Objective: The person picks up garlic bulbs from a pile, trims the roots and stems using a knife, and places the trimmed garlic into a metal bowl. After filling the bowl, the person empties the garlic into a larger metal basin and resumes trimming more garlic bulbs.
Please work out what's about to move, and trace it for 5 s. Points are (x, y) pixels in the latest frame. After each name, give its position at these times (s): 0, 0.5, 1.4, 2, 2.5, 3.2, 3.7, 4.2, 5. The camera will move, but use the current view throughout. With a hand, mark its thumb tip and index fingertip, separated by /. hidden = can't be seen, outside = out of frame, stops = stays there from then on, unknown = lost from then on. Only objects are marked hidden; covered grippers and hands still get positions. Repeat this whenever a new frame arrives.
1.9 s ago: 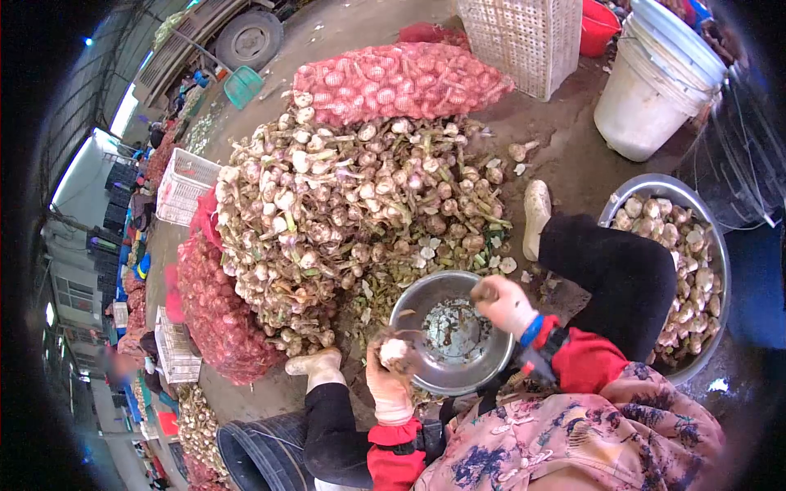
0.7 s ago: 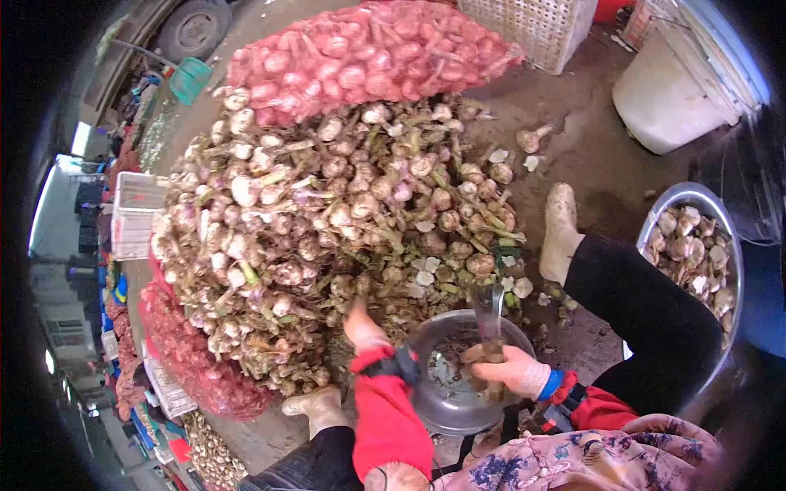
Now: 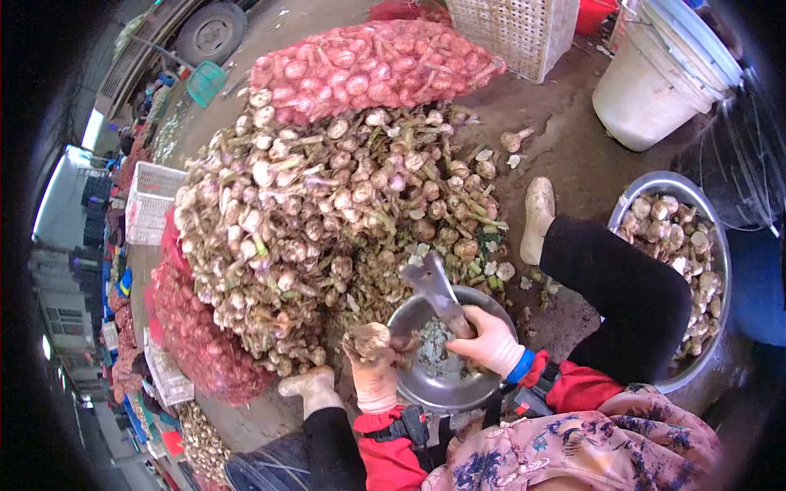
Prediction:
trimming knife: (445, 300) (433, 400) (473, 320) (480, 325) (472, 287) (434, 374) (489, 327) (439, 375) (525, 272)
garlic bulb: (370, 342) (404, 397) (387, 403) (400, 364) hidden hidden hidden hidden hidden
garlic bulb: hidden hidden hidden hidden hidden (419, 360) (426, 408) (397, 375) hidden
left hand: (392, 351)/(366, 327) (433, 406)/(399, 383) (418, 409)/(380, 398) (409, 369)/(402, 353) (392, 272)/(379, 256) (439, 379)/(414, 347) (451, 406)/(413, 391) (410, 380)/(415, 364) (476, 252)/(453, 248)
right hand: (451, 344)/(453, 317) (464, 391)/(459, 384) (477, 336)/(474, 326) (476, 338)/(477, 327) (457, 324)/(458, 317) (462, 368)/(456, 361) (488, 339)/(484, 331) (452, 370)/(447, 358) (488, 293)/(493, 286)

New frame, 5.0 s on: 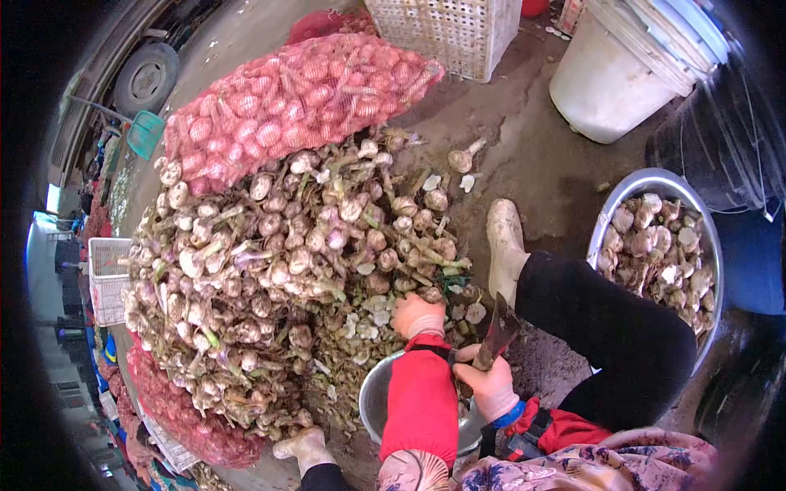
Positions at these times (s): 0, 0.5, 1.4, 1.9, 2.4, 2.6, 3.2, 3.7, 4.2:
trimming knife: (495, 336) (460, 374) (473, 365) (432, 419) (481, 342) (478, 334) (446, 378) (421, 473) (464, 364)
garlic bulb: (429, 296) (345, 369) outside (392, 484) (422, 383) hidden hidden hidden hidden
garlic bulb: hidden hidden hidden hidden hidden hidden (383, 372) (413, 468) (402, 485)
left hand: (439, 302)/(413, 301) (364, 377)/(335, 361) outside outside/(390, 474) (439, 383)/(424, 377) (411, 297)/(395, 292) (393, 386)/(403, 377) (420, 480)/(396, 452) outside/(387, 467)
right hand: (455, 368)/(460, 358) (442, 389)/(442, 377) (467, 373)/(466, 366) (442, 426)/(436, 414) (454, 375)/(457, 362) (448, 369)/(452, 359) (442, 392)/(442, 380) (453, 452)/(443, 447) (464, 372)/(457, 362)

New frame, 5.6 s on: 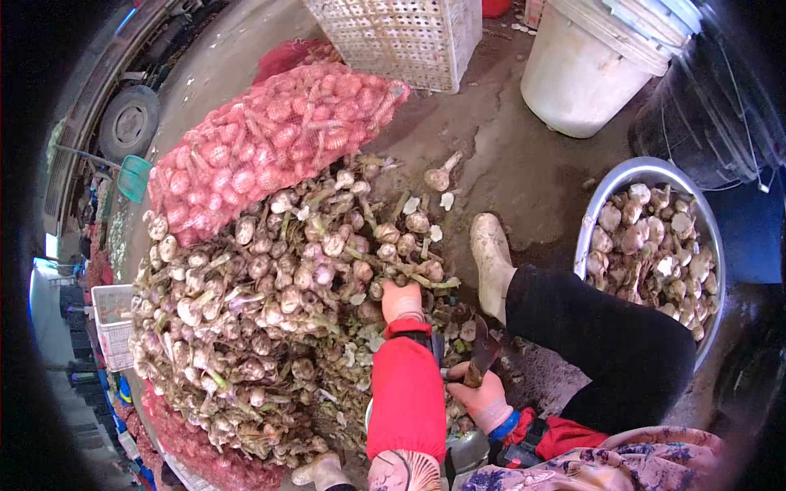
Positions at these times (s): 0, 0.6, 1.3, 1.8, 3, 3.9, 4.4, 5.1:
trimming knife: (481, 356) (448, 401) (435, 449) (434, 463) (473, 364) (461, 372) (443, 420) (436, 484)
garlic bulb: (399, 279) (360, 450) (421, 485) outside (420, 433) hidden hidden hidden
garlic bulb: hidden hidden hidden hidden hidden (375, 357) (384, 472) (414, 476)
left hand: (412, 278)/(394, 282) (387, 455)/(361, 438) (447, 483)/(412, 474) outside/(385, 482) (437, 429)/(422, 424) (393, 362)/(359, 352) (419, 473)/(386, 453) (425, 480)/(409, 465)
right hand: (449, 387)/(451, 375) (440, 427)/(436, 417) (463, 447)/(453, 436) (444, 469)/(434, 462) (457, 389)/(459, 380) (440, 404)/(440, 393) (428, 468)/(414, 450) (452, 466)/(447, 456)

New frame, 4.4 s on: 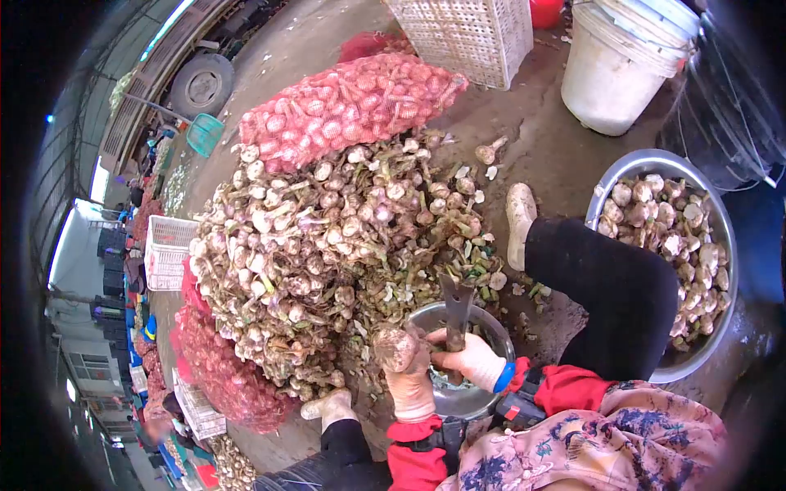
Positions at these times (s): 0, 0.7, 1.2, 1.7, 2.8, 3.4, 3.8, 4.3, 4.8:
trimming knife: (457, 314) (438, 390) (466, 315) (445, 354) (469, 292) (430, 400) (484, 318) (444, 352) (461, 302)
garlic bulb: (397, 347) (420, 379) (375, 397) (385, 367) hidden hidden hidden hidden hidden
garlic bulb: hidden hidden hidden hidden (426, 281) (417, 385) (419, 409) (387, 372) hidden
left hand: (427, 353)/(403, 331) (429, 384)/(419, 367) (423, 387)/(398, 370) (394, 356)/(421, 348) (433, 316)/(424, 280) (422, 390)/(411, 371) (449, 418)/(406, 390) (386, 377)/(389, 357) (392, 300)/(374, 299)
right hand: (435, 358)/(427, 343) (456, 374)/(454, 362) (466, 332)/(465, 322) (460, 347)/(451, 333) (455, 319)/(456, 309) (459, 382)/(450, 375) (481, 328)/(477, 323) (453, 361)/(444, 349) (456, 337)/(456, 329)

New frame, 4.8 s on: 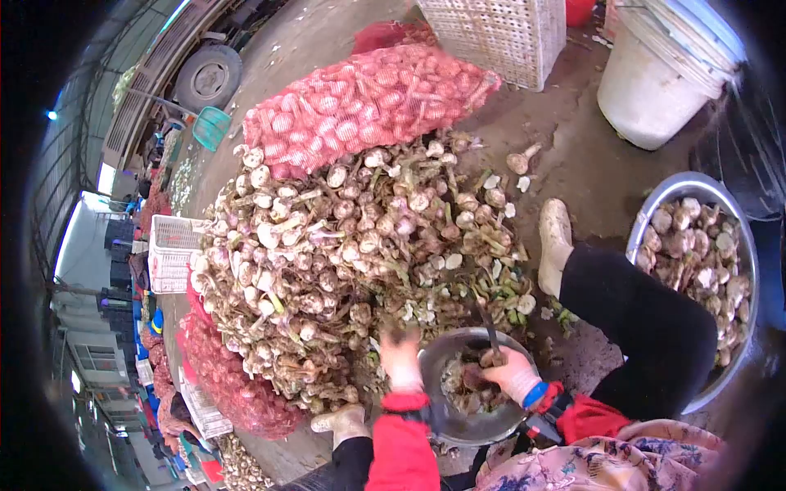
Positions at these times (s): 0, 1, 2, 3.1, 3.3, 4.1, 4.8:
trimming knife: (491, 334) (487, 351) (455, 444) (533, 318) (522, 322) (516, 321) (491, 366)
garlic bulb: hidden (356, 356) (445, 437) (470, 373) hidden hidden hidden
left hand: (416, 330)/(395, 326) (364, 353)/(361, 347) (442, 442)/(434, 418) (476, 368)/(464, 354) (474, 304)/(477, 297) (390, 254)/(374, 250) outside
right hand: (484, 372)/(484, 362) (476, 391)/(474, 380) (483, 427)/(476, 419) (504, 346)/(509, 336) (496, 345)/(500, 337) (487, 347)/(491, 339) (473, 399)/(473, 386)

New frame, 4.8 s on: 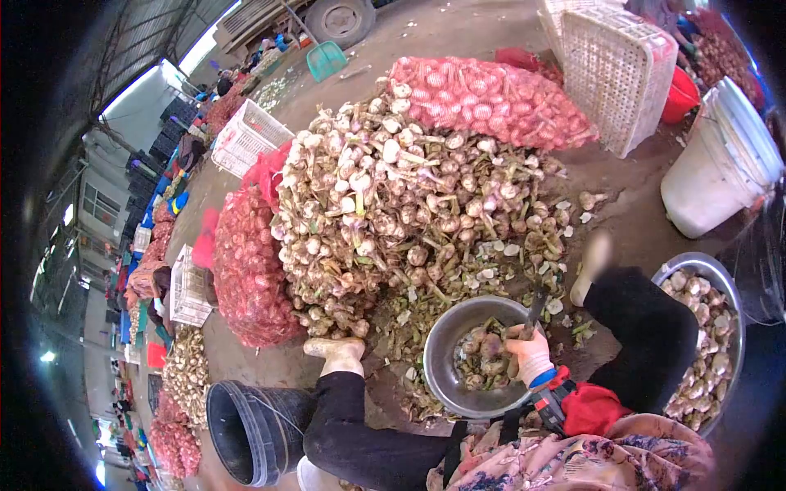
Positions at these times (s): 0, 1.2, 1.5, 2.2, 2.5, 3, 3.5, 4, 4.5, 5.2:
trimming knife: (533, 317) (537, 308) (541, 306) (534, 306) (533, 308) (534, 303) (535, 305) (537, 299) (536, 301) (536, 308)
bunch of stemmed garlic: (372, 183) (372, 183) (386, 176) (411, 186) (450, 244) hidden hidden hidden hidden hidden
handful of stemmed garlic: hidden hidden hidden hidden hidden (427, 166) (423, 224) hidden hidden hidden
handful of stemmed garlic: hidden hidden hidden hidden hidden hidden hidden (411, 134) (408, 207) hidden
left hand: (268, 466)/(271, 469) (425, 177)/(409, 178) (424, 190)/(411, 193) (437, 216)/(422, 214) (421, 265)/(420, 257) (429, 178)/(422, 167) (416, 219)/(414, 210) (414, 144)/(409, 136) (414, 213)/(408, 199) (448, 215)/(438, 198)
right hand: (507, 342)/(510, 332) (512, 321)/(515, 314) (514, 323)/(518, 317) (508, 325)/(512, 320) (508, 328)/(510, 323) (510, 321)/(512, 317) (509, 325)/(513, 320) (511, 319)/(517, 313) (512, 321)/(514, 313) (514, 323)/(515, 319)

